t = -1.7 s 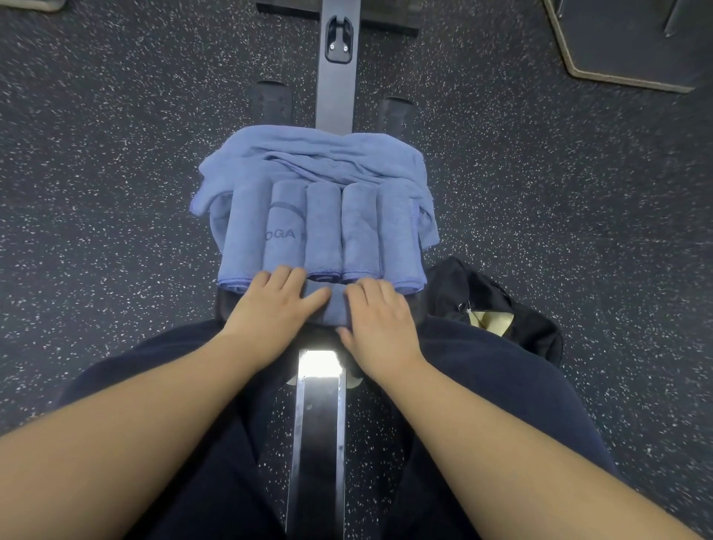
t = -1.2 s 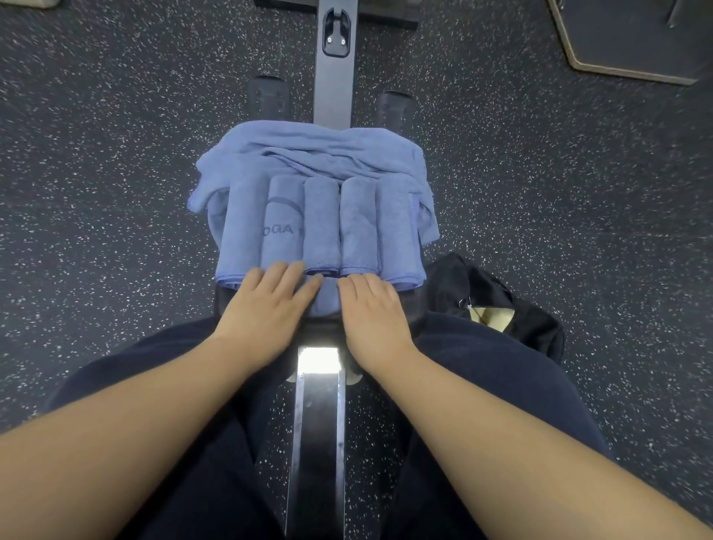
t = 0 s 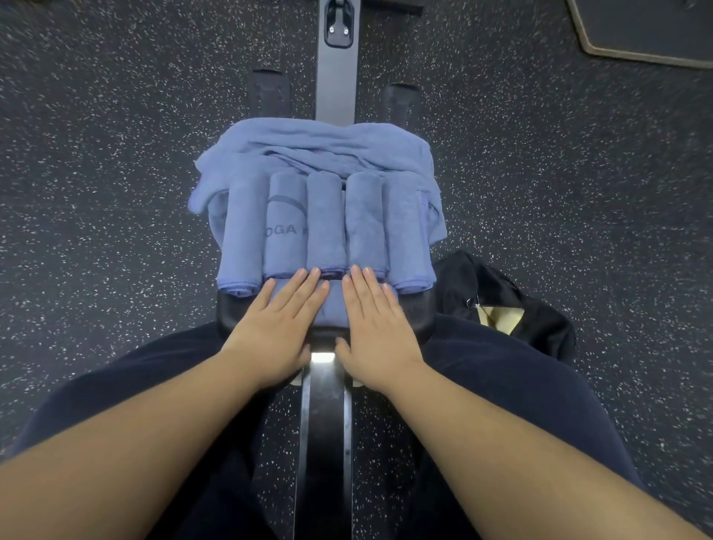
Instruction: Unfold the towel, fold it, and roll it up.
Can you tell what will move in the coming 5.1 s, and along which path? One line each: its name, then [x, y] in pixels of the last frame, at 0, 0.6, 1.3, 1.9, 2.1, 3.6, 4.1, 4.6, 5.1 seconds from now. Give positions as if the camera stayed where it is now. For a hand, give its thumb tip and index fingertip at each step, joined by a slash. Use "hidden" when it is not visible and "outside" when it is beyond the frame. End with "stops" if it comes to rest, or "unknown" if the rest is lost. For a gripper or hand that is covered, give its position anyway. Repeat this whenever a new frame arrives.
blue microfiber towel: [321, 139] [321, 139] [321, 139] [321, 139] [316, 143] [329, 139] [338, 136] [343, 90] [350, 178]
left hand: [297, 353]/[315, 287] [318, 316]/[307, 256] [302, 268]/[291, 219] [315, 260]/[300, 212] [310, 249]/[296, 205] [309, 148]/[309, 145] [262, 109]/[267, 107] [240, 62]/[247, 37] unknown
right hand: [341, 337]/[351, 276] [341, 320]/[351, 270] [337, 206]/[334, 175] [322, 158]/[327, 170] [310, 158]/[322, 177] [356, 135]/[348, 134] [413, 138]/[411, 131] [433, 101]/[436, 90] outside

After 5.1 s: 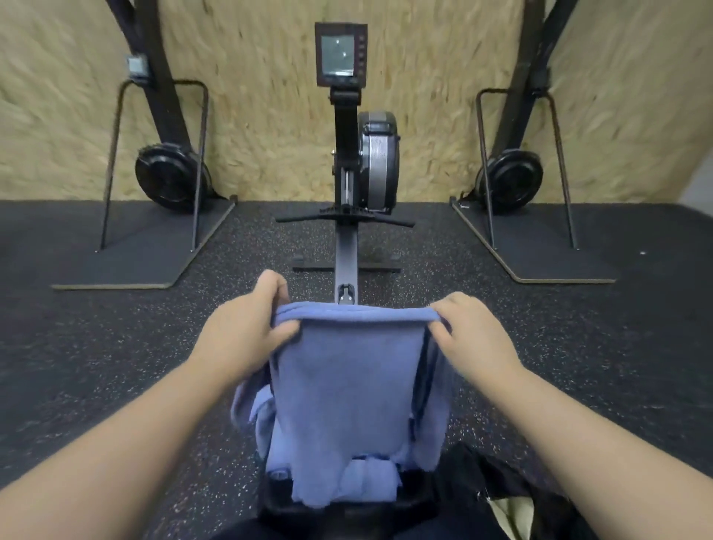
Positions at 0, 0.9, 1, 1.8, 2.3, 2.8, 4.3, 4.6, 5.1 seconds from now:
blue microfiber towel: [350, 384] [348, 499] [357, 524] outside outside outside outside outside hidden
left hand: [294, 316]/[280, 299] [142, 316]/[93, 327] [87, 344]/[77, 351] [146, 305]/[149, 311] unknown
right hand: [432, 312]/[428, 323] [600, 346]/outside [681, 315]/outside [561, 406]/[559, 440] unknown

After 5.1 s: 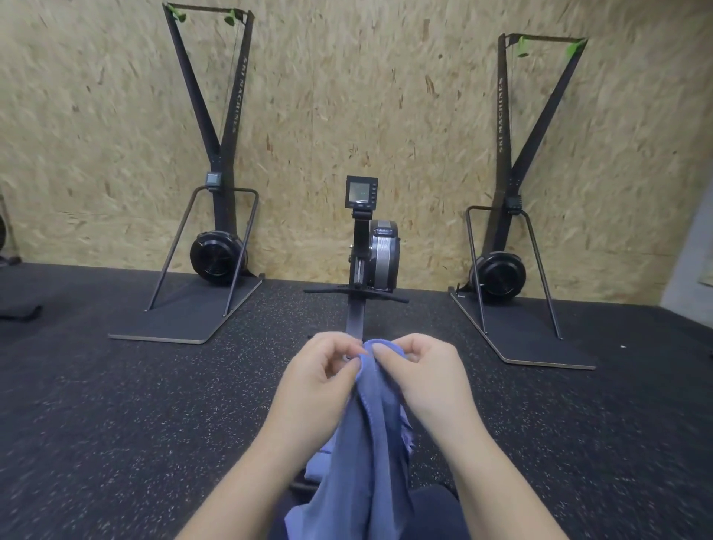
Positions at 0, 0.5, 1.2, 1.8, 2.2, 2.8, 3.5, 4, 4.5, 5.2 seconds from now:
blue microfiber towel: [362, 451] [362, 455] [341, 452] [399, 419] [389, 403] [373, 403] [366, 402] [373, 435] [378, 444] [387, 434]
left hand: [356, 361]/[369, 360] [382, 366]/[387, 368] [375, 352]/[350, 359] [364, 345]/[358, 348] [296, 318]/[286, 317] [261, 353]/[253, 355] [284, 298]/[267, 323] [372, 326]/[384, 322] [381, 325]/[371, 330] [372, 330]/[370, 324]
right hand: [376, 348]/[381, 360] [392, 344]/[374, 352] [373, 352]/[350, 349] [470, 286]/[455, 284] [513, 311]/[497, 311] [504, 316]/[486, 313] [494, 310]/[491, 334] [387, 304]/[381, 313] [384, 317]/[369, 321] [398, 300]/[385, 301]

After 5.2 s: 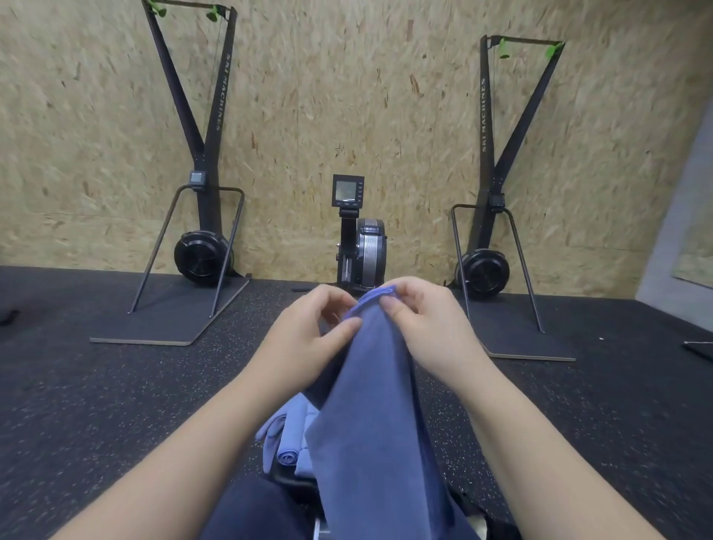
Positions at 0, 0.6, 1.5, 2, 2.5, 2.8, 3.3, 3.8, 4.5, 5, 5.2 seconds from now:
blue microfiber towel: [373, 421] [365, 387] [333, 387] [332, 381] [334, 399] [334, 401] [334, 410] [333, 416] stops
left hand: [359, 324]/[356, 318] [323, 339]/[319, 336] [308, 360]/[309, 359] [315, 342]/[315, 342] [314, 353]/[314, 356] [316, 356]/[316, 359] [326, 404]/[325, 383] [319, 466]/[328, 447] [322, 444]/[320, 445] [311, 440]/[304, 445] [310, 448]/[301, 443]
right hand: [383, 294]/[370, 295] [416, 308]/[407, 310] [369, 362]/[370, 365] [363, 346]/[362, 350] [359, 357]/[359, 362] [360, 360]/[358, 362] [349, 400]/[352, 381] [337, 457]/[335, 431] [343, 456]/[343, 452] [354, 439]/[353, 442] [354, 438]/[356, 441]

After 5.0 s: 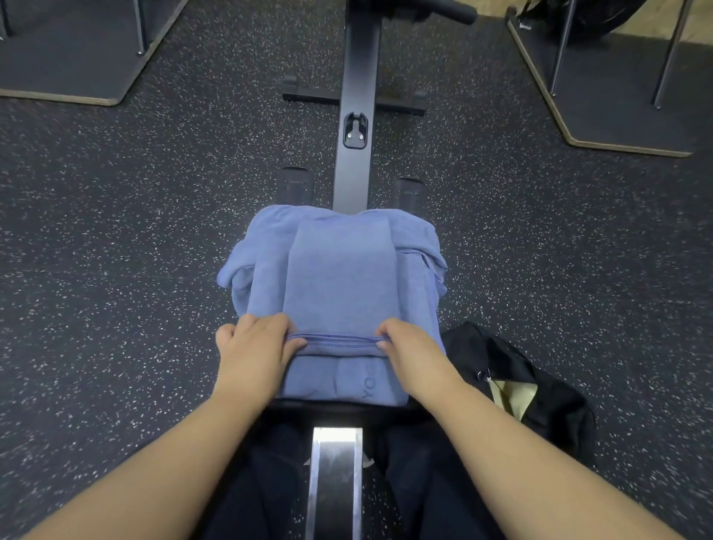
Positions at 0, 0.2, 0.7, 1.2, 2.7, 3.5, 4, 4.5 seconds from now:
left hand: [300, 331]/[287, 338] [299, 340]/[280, 339] [316, 353]/[305, 340] [301, 336]/[303, 329] [314, 323]/[303, 314] [300, 303]/[318, 291] [300, 310]/[317, 303] [297, 306]/[308, 309]
right hand: [380, 334]/[378, 333] [380, 331]/[383, 330] [385, 356]/[372, 349] [371, 360]/[371, 339] [372, 328]/[369, 315] [374, 300]/[370, 294] [374, 315]/[373, 314] [373, 321]/[362, 319]

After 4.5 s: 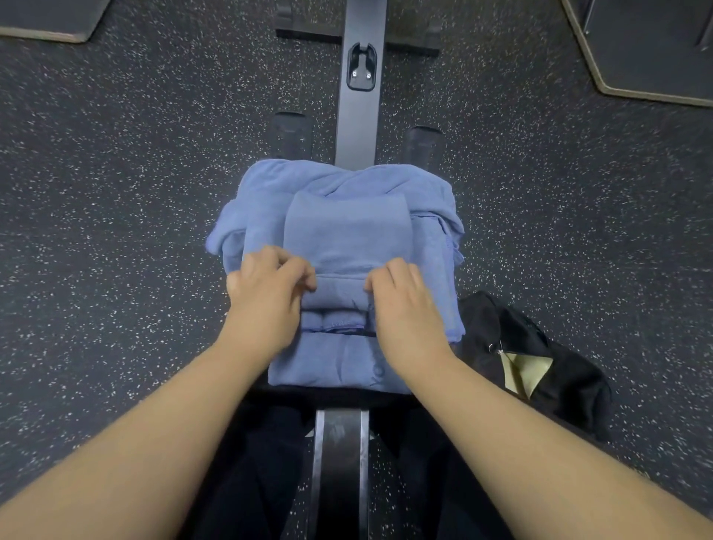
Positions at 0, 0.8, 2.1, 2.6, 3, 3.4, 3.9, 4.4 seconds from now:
left hand: [295, 279]/[308, 282] [308, 286]/[313, 265] [326, 306]/[320, 262] [305, 285]/[314, 257] [301, 272]/[310, 257] [300, 267]/[312, 264] [319, 300]/[313, 256] [317, 268]/[307, 239]
right hand: [385, 297]/[371, 294] [379, 290]/[375, 268] [372, 311]/[370, 279] [368, 293]/[368, 264] [365, 287]/[372, 265] [370, 270]/[372, 271] [368, 293]/[361, 272] [371, 276]/[361, 249]

